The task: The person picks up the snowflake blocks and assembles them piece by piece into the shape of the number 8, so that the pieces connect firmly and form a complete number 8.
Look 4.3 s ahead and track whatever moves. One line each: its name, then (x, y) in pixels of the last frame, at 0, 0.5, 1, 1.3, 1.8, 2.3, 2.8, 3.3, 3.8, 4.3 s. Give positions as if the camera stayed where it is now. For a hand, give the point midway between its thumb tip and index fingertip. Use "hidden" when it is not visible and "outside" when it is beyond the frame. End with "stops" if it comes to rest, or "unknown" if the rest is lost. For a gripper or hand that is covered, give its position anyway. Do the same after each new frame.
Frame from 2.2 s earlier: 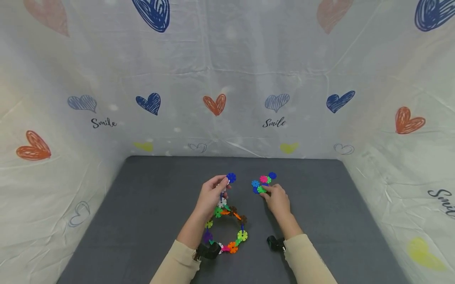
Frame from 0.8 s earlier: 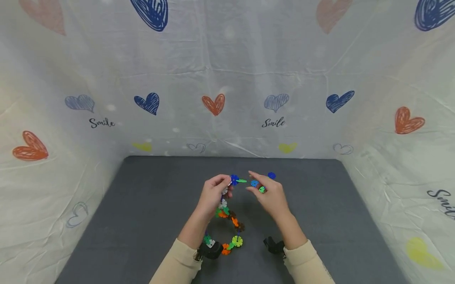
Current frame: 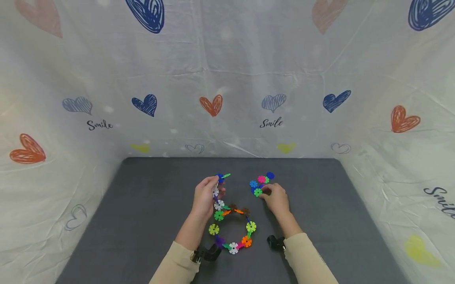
multicolored snowflake block chain: (224, 209) (225, 209) (226, 209) (226, 208) (227, 209) (224, 206) (223, 212) (224, 216) (227, 220) (231, 222)
green snowflake block: (227, 175) (229, 176) (232, 178) (233, 178) (235, 179) (216, 172) (212, 182) hidden hidden hidden
green snowflake block: (258, 192) (247, 179) (240, 175) (241, 177) (241, 176) (221, 167) (215, 176) (216, 180) (220, 182) (226, 183)
light blue snowflake block: (253, 185) (253, 185) (253, 185) (253, 185) (253, 185) (253, 185) (253, 184) (253, 186) (243, 183) (234, 183)
left hand: (218, 178) (221, 176) (225, 177) (226, 177) (228, 177) (210, 173) (210, 179) (212, 178) (216, 181) (222, 182)
right hand: (258, 193) (246, 179) (239, 174) (240, 175) (240, 176) (255, 176) (254, 183) (253, 187) (242, 184) (234, 186)

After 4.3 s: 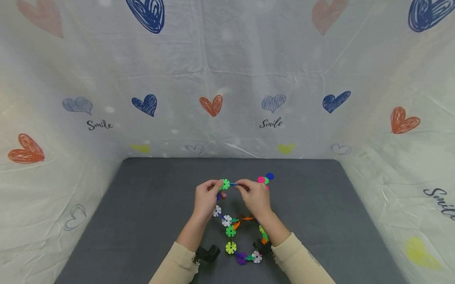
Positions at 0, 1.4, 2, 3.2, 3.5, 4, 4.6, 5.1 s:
green snowflake block: (225, 184) (218, 181) (215, 182) (220, 187) (221, 187) (220, 188) (220, 189) (210, 188)
light blue snowflake block: (233, 184) (225, 179) (220, 179) (226, 184) (227, 184) (228, 187) (225, 185) (219, 187)
dark blue snowflake block: hidden (260, 189) (262, 190) (234, 183) (234, 183) (234, 185) (231, 183) (226, 186)
right hand: (233, 186) (260, 184) (260, 191) (233, 180) (234, 181) (234, 182) (250, 180) (262, 187)

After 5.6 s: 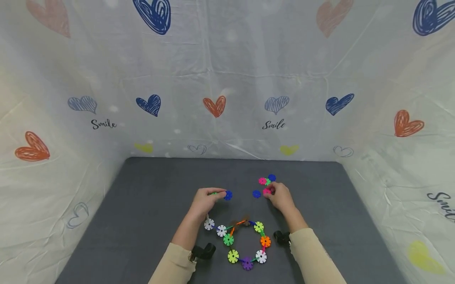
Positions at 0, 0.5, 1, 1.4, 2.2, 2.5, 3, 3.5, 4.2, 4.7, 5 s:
multicolored snowflake block chain: (225, 231) (225, 231) (232, 227) (236, 228) (241, 230) (242, 230) (243, 230) (237, 225) stops
green snowflake block: (214, 194) (214, 200) (213, 197) (216, 199) (219, 199) (219, 201) (220, 202) (211, 202) stops
dark blue snowflake block: (228, 195) (225, 194) (222, 186) (226, 188) (228, 188) (228, 188) (229, 189) (217, 189) (220, 189) stops
pink snowflake block: (267, 192) (268, 189) (242, 189) (235, 189) (237, 188) (237, 189) (237, 190) (225, 188) stops
dark blue snowflake block: (257, 194) (257, 194) (257, 194) (257, 194) (257, 194) (257, 194) (257, 194) (257, 194) (260, 193) (245, 191) (238, 191)
left hand: (224, 192) (220, 192) (217, 186) (220, 188) (223, 189) (224, 189) (223, 188) (212, 189) (217, 188) stops
right hand: (265, 192) (264, 192) (240, 192) (233, 189) (234, 188) (233, 189) (233, 191) (263, 181) (260, 192) (244, 190) (237, 190)

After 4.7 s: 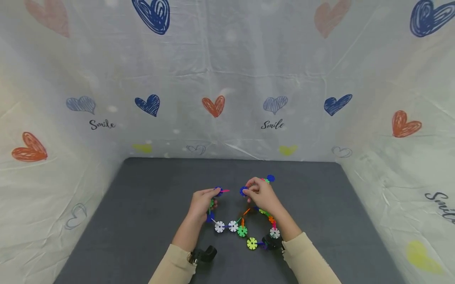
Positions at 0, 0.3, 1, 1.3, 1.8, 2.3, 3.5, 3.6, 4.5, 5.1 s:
multicolored snowflake block chain: (237, 226) (237, 226) (238, 226) (239, 226) (242, 226) (242, 231) (241, 229) (241, 229) (243, 228) (245, 232)
green snowflake block: (212, 204) (212, 204) (213, 204) (215, 203) (216, 204) (212, 216) (210, 216) (210, 215) (212, 214) (215, 218)
dark blue snowflake block: (218, 191) (220, 191) (221, 192) (222, 191) (225, 191) (216, 195) hidden hidden (216, 201) (221, 203)
dark blue snowflake block: (244, 191) (237, 191) (235, 191) (237, 191) (236, 189) (229, 193) (227, 194) (226, 192) (227, 192) (231, 195)
dark blue snowflake block: (270, 178) (270, 178) (270, 178) (270, 178) (270, 178) (270, 178) (274, 182) (269, 181) (235, 194) (239, 195)
right hand: (243, 190) (236, 190) (235, 188) (236, 188) (235, 188) (245, 182) (273, 185) (268, 185) (234, 197) (235, 196)

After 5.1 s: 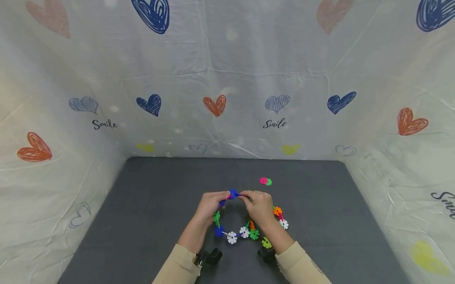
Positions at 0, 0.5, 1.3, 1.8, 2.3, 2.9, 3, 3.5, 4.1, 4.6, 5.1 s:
green snowflake block: (217, 217) (217, 220) (213, 220) (210, 224) (212, 222) (213, 224) (213, 224) (214, 224) (214, 222) stops
dark blue snowflake block: (223, 203) (224, 205) (214, 206) (213, 211) (215, 208) (217, 210) (216, 210) (216, 210) (217, 209) (218, 209) (220, 208)
pink snowflake block: (228, 198) (229, 200) (217, 199) (216, 203) (218, 203) hidden hidden hidden hidden hidden hidden
dark blue snowflake block: (233, 194) (233, 196) (220, 194) (220, 199) (223, 196) (224, 198) (224, 198) (225, 198) (225, 197) (227, 198) (230, 196)
dark blue snowflake block: (240, 195) (241, 196) (227, 191) (227, 197) (229, 195) (231, 197) (230, 196) (231, 197) (232, 196) (233, 197) (235, 195)
pink snowflake block: (263, 181) (263, 181) (263, 181) (264, 182) (258, 180) (239, 198) stops
left hand: (228, 193) (229, 195) (217, 194) (217, 196) (222, 196) (223, 197) (223, 197) (223, 197) (224, 196) (226, 197) (229, 195)
right hand: (237, 196) (238, 198) (260, 179) (262, 181) (258, 177) (237, 196) (237, 195) stops

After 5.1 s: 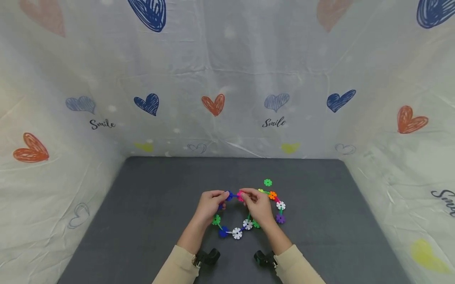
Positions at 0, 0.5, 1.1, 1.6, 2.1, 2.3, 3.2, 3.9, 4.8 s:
green snowflake block: (220, 226) hidden hidden hidden hidden hidden (223, 231) (223, 238) (220, 238)
green snowflake block: (216, 220) (218, 220) (216, 221) (216, 221) (215, 221) (215, 221) (217, 226) (216, 233) (214, 233)
dark blue snowflake block: (229, 196) (228, 194) (226, 196) (226, 196) (224, 193) (224, 194) (227, 199) (219, 201) hidden
pink snowflake block: (240, 196) (242, 194) (240, 197) (241, 196) (239, 197) (239, 196) (238, 199) (232, 202) (230, 202)
green snowflake block: (268, 182) (268, 182) (268, 182) (268, 182) (268, 182) (268, 182) (268, 182) (266, 184) (238, 203)
right hand: (239, 192) (239, 192) (238, 195) (236, 195) (236, 193) (236, 193) (248, 184) (267, 184) (237, 206)

